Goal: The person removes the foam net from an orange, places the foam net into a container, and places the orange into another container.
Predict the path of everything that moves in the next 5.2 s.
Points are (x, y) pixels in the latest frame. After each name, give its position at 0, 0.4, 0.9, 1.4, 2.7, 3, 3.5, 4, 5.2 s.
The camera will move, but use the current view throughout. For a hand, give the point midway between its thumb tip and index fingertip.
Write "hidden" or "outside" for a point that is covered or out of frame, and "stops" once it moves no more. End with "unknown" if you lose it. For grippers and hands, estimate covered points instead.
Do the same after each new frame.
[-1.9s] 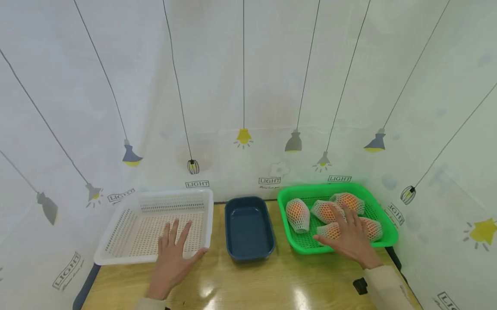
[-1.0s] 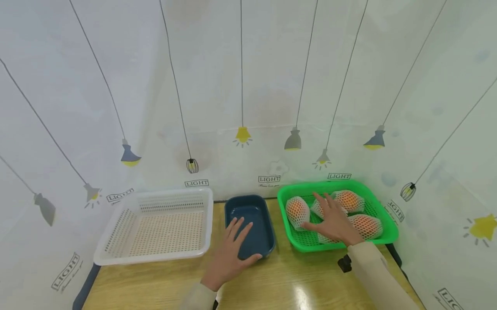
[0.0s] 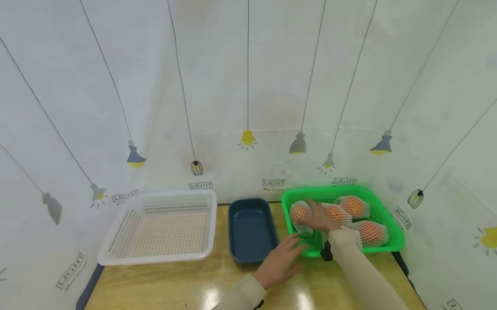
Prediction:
orange: (301, 214) (299, 214) (300, 215) (303, 215) (302, 216) (293, 226) (268, 253) (259, 268) (257, 288)
white foam net: (301, 218) (300, 218) (300, 220) (304, 219) (302, 221) (293, 231) (269, 258) (260, 273) (258, 289)
left hand: (302, 250) (304, 249) (304, 248) (304, 247) (283, 238) (263, 233) (255, 244) (256, 258) (255, 280)
right hand: (299, 206) (298, 207) (298, 210) (302, 208) (303, 208) (294, 220) (271, 246) (263, 260) (258, 274)

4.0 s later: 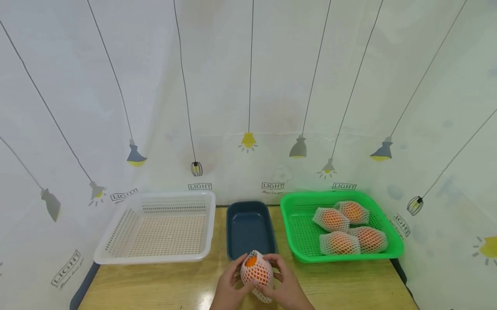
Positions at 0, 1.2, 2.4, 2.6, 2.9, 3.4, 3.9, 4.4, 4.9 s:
orange: (256, 271) (254, 291) (254, 291) (255, 292) (256, 296) stops
white foam net: (257, 276) (255, 292) stops
left hand: (253, 260) (252, 284) (251, 277) (253, 281) stops
right hand: (260, 263) (255, 277) (259, 273) (259, 273) (258, 278) (257, 282) (258, 277) stops

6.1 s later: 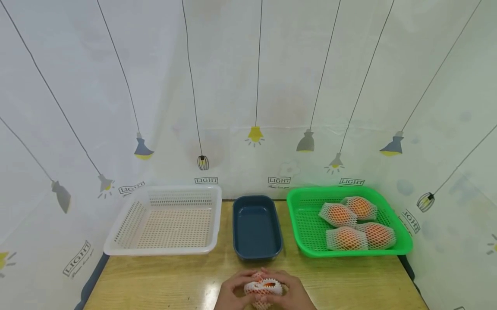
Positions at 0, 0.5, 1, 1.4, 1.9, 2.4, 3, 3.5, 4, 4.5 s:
white foam net: (262, 289) (263, 290) (261, 288) (261, 290) (261, 287) (261, 285) (261, 280) (268, 265) (268, 235) (258, 213)
right hand: (262, 275) (263, 273) (263, 274) (264, 273) (264, 270) (267, 270) (266, 266) (274, 254) (274, 229) (264, 208)

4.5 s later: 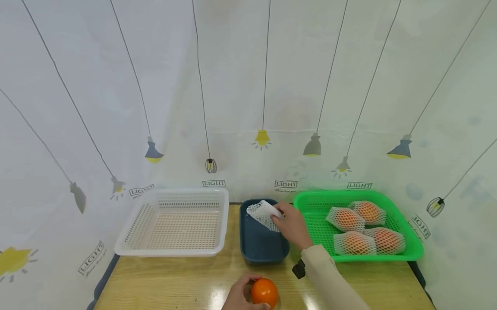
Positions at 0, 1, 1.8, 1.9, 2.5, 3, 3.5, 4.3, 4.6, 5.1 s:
orange: (264, 294) (265, 294) (264, 294) (264, 294) (263, 295) (263, 294) (253, 291) (232, 269) (222, 255) (207, 232)
white foam net: (265, 215) (256, 205) (257, 220) (257, 221) (259, 223) stops
left hand: (265, 282) (264, 282) (264, 282) (264, 282) (262, 284) (261, 285) (254, 279) (234, 259) (225, 246) (212, 225)
right hand: (270, 210) (263, 201) (258, 221) (258, 221) (258, 217) (259, 215) (259, 218) (250, 225) (247, 226) (238, 227)

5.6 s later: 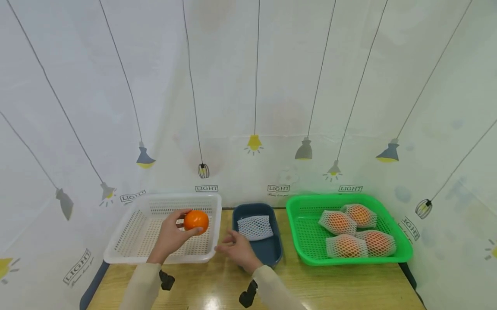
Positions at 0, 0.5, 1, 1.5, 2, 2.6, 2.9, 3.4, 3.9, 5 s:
orange: (196, 222) (196, 213) (198, 209) (201, 209) (203, 215) stops
left hand: (201, 216) (201, 208) (204, 203) (207, 205) (210, 212) (212, 211) (214, 208) (212, 200) (212, 196) (216, 213)
right hand: (224, 234) (219, 237) (218, 238) (219, 238) (218, 237) (218, 238) (218, 238) (218, 238) (218, 238) (235, 237)

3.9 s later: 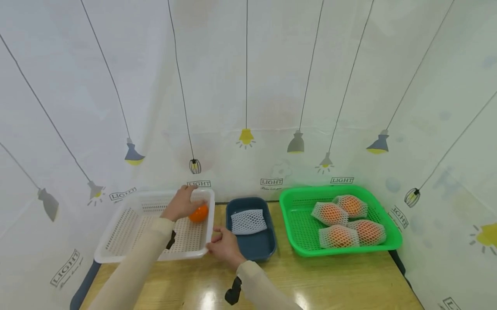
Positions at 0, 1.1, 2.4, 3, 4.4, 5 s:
left hand: (205, 192) (209, 209) (213, 235) stops
right hand: (212, 234) (228, 233) (278, 217) (296, 208) (320, 210) (323, 208)

